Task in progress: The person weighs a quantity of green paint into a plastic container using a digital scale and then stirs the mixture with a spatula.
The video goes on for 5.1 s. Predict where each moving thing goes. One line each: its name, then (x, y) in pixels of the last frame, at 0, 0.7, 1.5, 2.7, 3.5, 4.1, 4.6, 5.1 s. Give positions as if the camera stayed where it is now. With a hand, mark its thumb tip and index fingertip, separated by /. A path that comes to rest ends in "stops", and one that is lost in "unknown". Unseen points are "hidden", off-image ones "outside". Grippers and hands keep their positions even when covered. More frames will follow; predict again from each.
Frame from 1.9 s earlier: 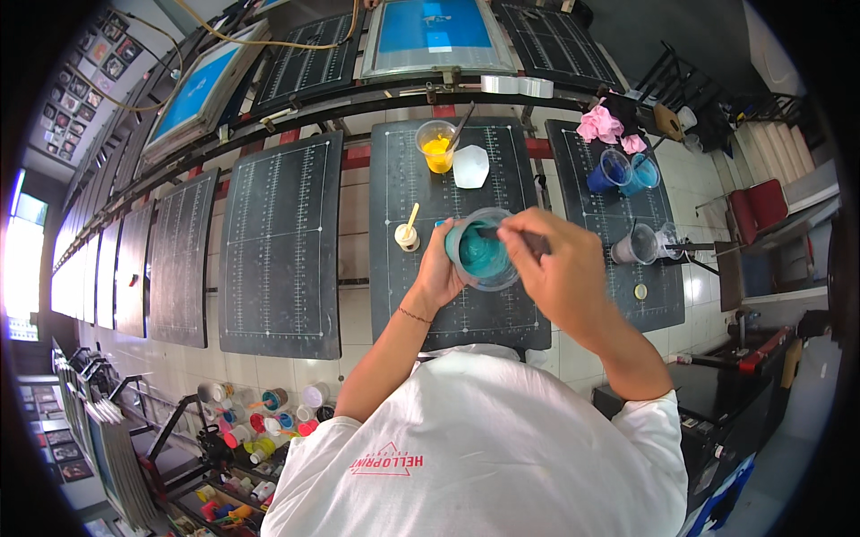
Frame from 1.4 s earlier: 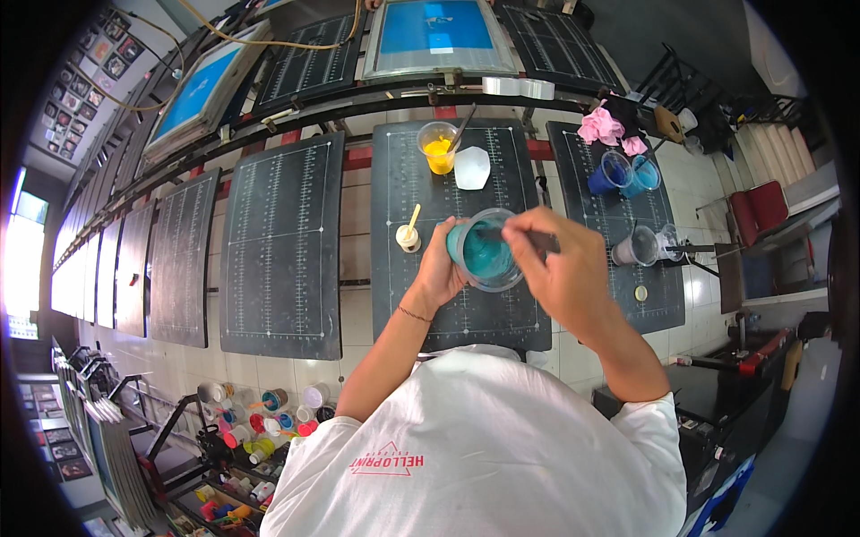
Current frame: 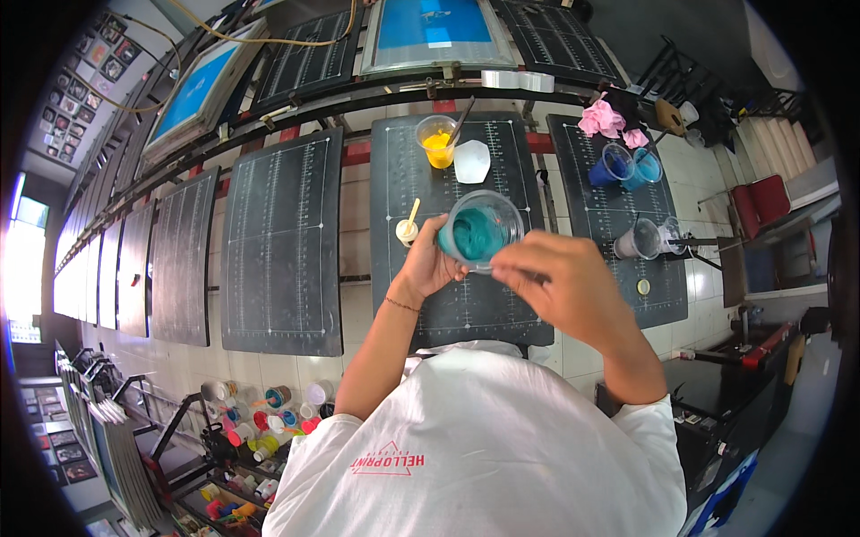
clear plastic cup of teal-green paint: (480, 232) (478, 254) (469, 241) (478, 239) (508, 270) (503, 226) (509, 245) (499, 230)
metal spatula with dark handle: (508, 271) (513, 253) (514, 238) (529, 259) (555, 278) (560, 255) (561, 244) (564, 240)
left hand: (441, 210)/(479, 225) (446, 212)/(482, 223) (434, 210)/(462, 217) (426, 207)/(460, 209) (517, 271)/(530, 244) (455, 199)/(484, 201) (479, 214)/(512, 220) (457, 202)/(493, 205)
right hand: (505, 270)/(506, 258) (502, 261)/(503, 248) (515, 245)/(514, 234) (526, 258)/(534, 255) (569, 282)/(548, 274) (547, 256)/(553, 250) (556, 246)/(553, 233) (555, 234)/(566, 236)

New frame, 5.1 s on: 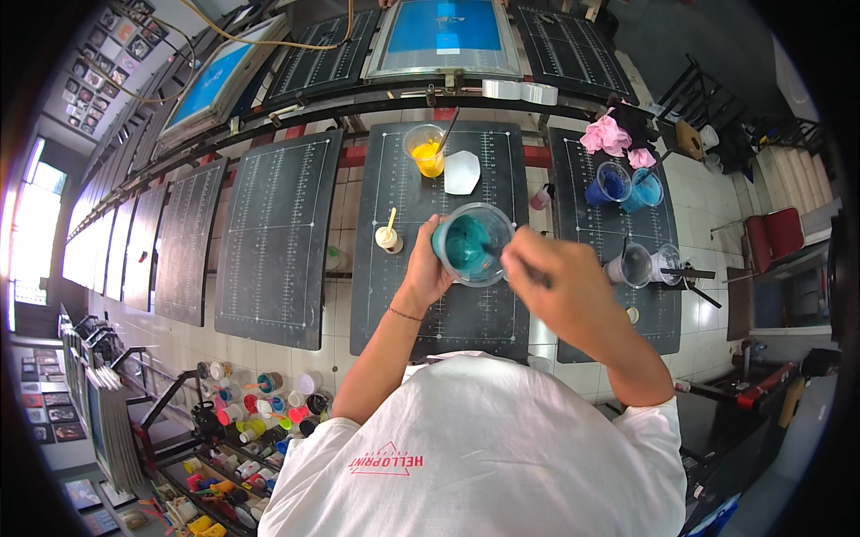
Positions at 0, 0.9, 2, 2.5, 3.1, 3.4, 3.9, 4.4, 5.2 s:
clear plastic cup of teal-green paint: (473, 244) (479, 247) (471, 259) (467, 249) (473, 257) (467, 256) (463, 257) (462, 246) (454, 261)
metal spatula with dark handle: (516, 263) (518, 249) (509, 257) (508, 265) (487, 290) (498, 264) (502, 249) (507, 269) (468, 289)
left hand: (432, 214)/(469, 218) (447, 224)/(482, 230) (438, 224)/(465, 232) (431, 216)/(463, 221) (445, 222)/(475, 237) (442, 226)/(476, 229) (433, 223)/(464, 232) (421, 217)/(463, 221) (421, 233)/(450, 245)
right hand: (505, 256)/(519, 259) (511, 245)/(521, 244) (508, 265)/(512, 260) (492, 270)/(506, 266) (478, 279)/(497, 271) (483, 264)/(497, 256) (497, 251)/(505, 246) (495, 268)/(503, 266) (466, 279)/(475, 279)

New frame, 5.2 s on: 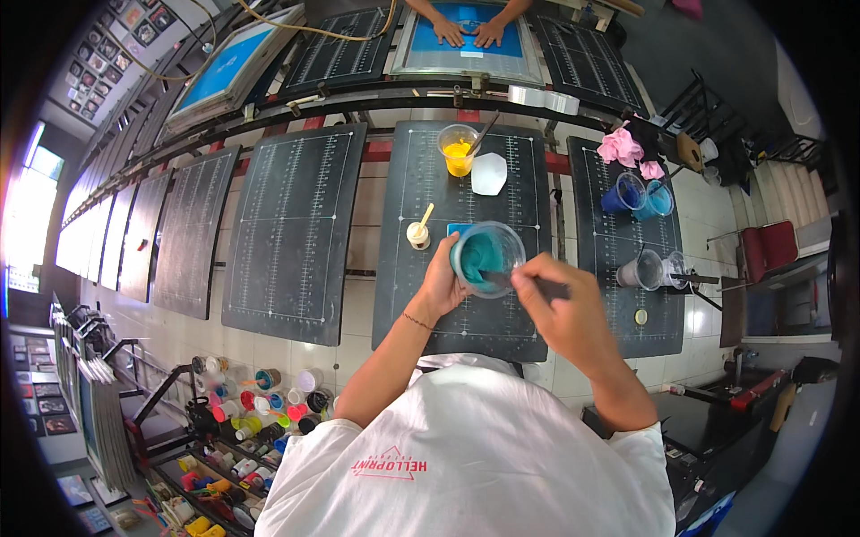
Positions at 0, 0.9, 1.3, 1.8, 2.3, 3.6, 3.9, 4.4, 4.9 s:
clear plastic cup of teal-green paint: (486, 259) (483, 258) (481, 253) (487, 249) (487, 250) (482, 248) (482, 244) (480, 226) (484, 226)
metal spatula with dark handle: (521, 283) (532, 270) (530, 270) (528, 269) (525, 273) (537, 264) (523, 268) (517, 265) (528, 244)
left hand: (454, 230)/(483, 243) (452, 225)/(484, 225) (451, 220)/(482, 220) (454, 214)/(484, 217) (454, 213)/(485, 219) (451, 214)/(481, 219) (444, 200)/(478, 199) (439, 186)/(471, 190) (450, 181)/(483, 191)
right hand: (521, 274)/(527, 275) (531, 269)/(530, 275) (531, 266)/(532, 272) (531, 260)/(535, 268) (521, 265)/(524, 272) (543, 261)/(542, 267) (529, 266)/(529, 268) (522, 292)/(523, 268) (534, 267)/(546, 273)

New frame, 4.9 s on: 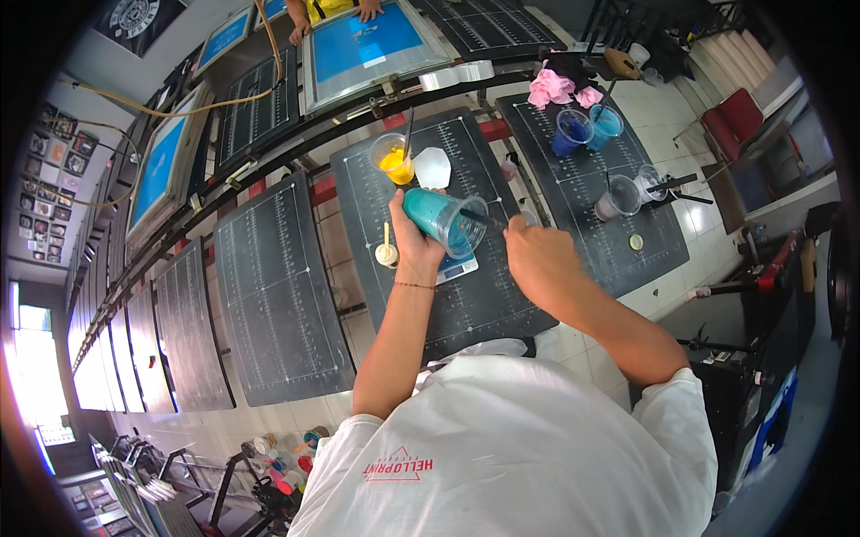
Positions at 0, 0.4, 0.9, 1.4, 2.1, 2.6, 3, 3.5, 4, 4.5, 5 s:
metal spatula with dark handle: (493, 223) (483, 234) (471, 242) (481, 223) (488, 216) (474, 243) (474, 239) (480, 226) (478, 243) (482, 240) (488, 219)
left hand: (397, 192)/(432, 189) (399, 193)/(435, 187) (393, 193)/(422, 188) (395, 195)/(429, 191) (403, 197)/(438, 193) (402, 198)/(437, 195) (405, 193)/(433, 191) (411, 197)/(436, 192) (410, 187)/(430, 190) (416, 189)/(434, 195) (416, 193)/(438, 196)
right hand: (508, 243)/(522, 243) (494, 246)/(510, 245) (489, 260)/(500, 261) (496, 239)/(507, 245) (508, 241)/(513, 240) (496, 254)/(503, 254) (496, 257)/(504, 259) (496, 234)/(511, 237) (503, 246)/(512, 252) (498, 242)/(515, 253) (503, 232)/(519, 234)

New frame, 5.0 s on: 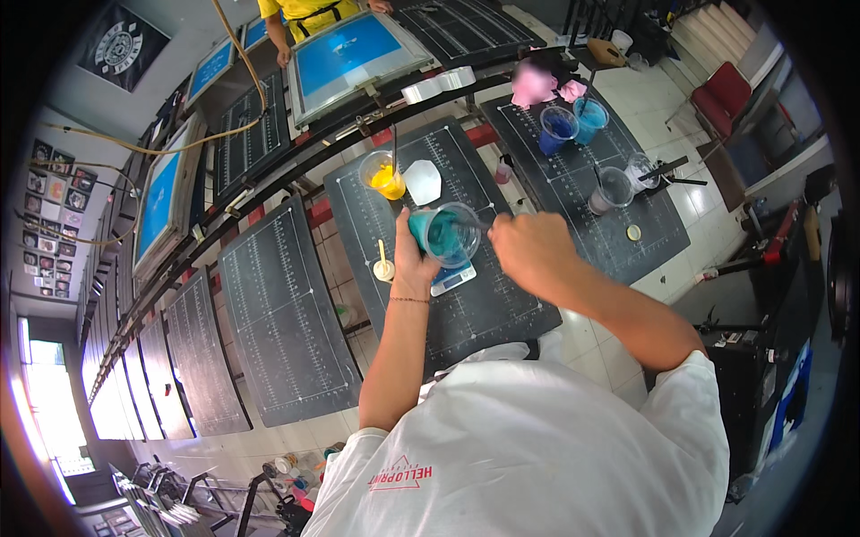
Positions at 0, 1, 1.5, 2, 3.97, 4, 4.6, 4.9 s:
clear plastic cup of teal-green paint: (446, 234) (455, 216) (457, 220) (454, 222) (451, 221) (450, 219) (450, 216) (459, 224)
metal spatula with dark handle: (477, 227) (481, 236) (491, 235) (484, 231) (486, 203) (488, 207) (489, 201) (487, 229)
left hand: (407, 208)/(429, 208) (405, 198)/(432, 190) (413, 200)/(433, 197) (409, 201)/(429, 199) (405, 200)/(424, 197) (403, 200)/(421, 195) (412, 200)/(430, 196) (423, 205)/(439, 207)
right hand: (493, 238)/(509, 239) (499, 244)/(510, 270) (511, 245)/(526, 249) (499, 222)/(519, 229) (503, 211)/(518, 219) (503, 217)/(519, 225) (514, 225)/(516, 222) (520, 239)/(519, 232)

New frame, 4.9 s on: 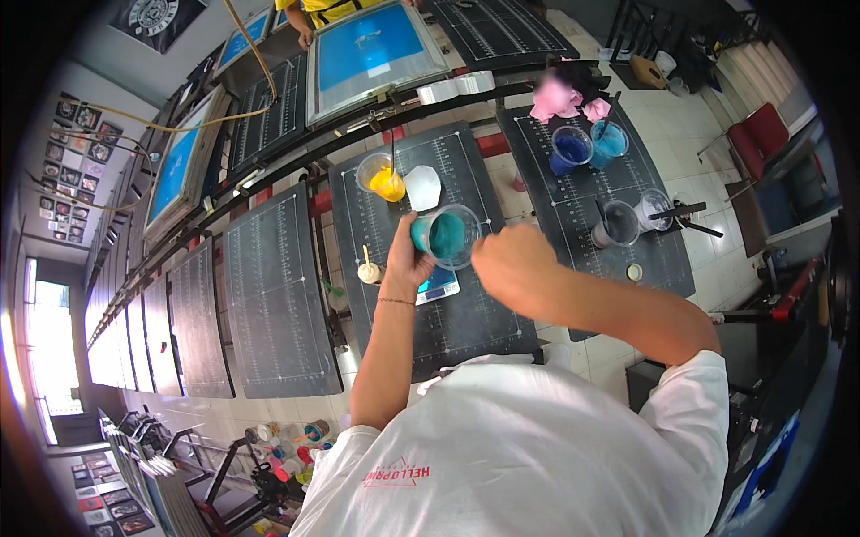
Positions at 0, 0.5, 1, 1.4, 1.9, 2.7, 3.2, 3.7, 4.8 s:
clear plastic cup of teal-green paint: (447, 236) (436, 225) (444, 234) (449, 234) (448, 236) (445, 240) (443, 232) (449, 238) (449, 258)
metal spatula with dark handle: (465, 251) (459, 257) (468, 252) (475, 242) (473, 244) (464, 250) (475, 224) (474, 227) (455, 249)
left hand: (414, 212)/(430, 216) (389, 198)/(413, 190) (405, 208)/(429, 208) (409, 212)/(431, 213) (410, 212)/(432, 214) (407, 216)/(431, 212) (405, 213)/(432, 207) (413, 217)/(437, 215) (439, 232)/(463, 234)
right hand: (498, 267)/(498, 259) (471, 266)/(477, 292) (494, 276)/(502, 279) (501, 255)/(507, 254) (498, 269)/(505, 269) (484, 264)/(499, 265) (502, 244)/(511, 248) (495, 259)/(502, 259) (486, 281)/(487, 274)

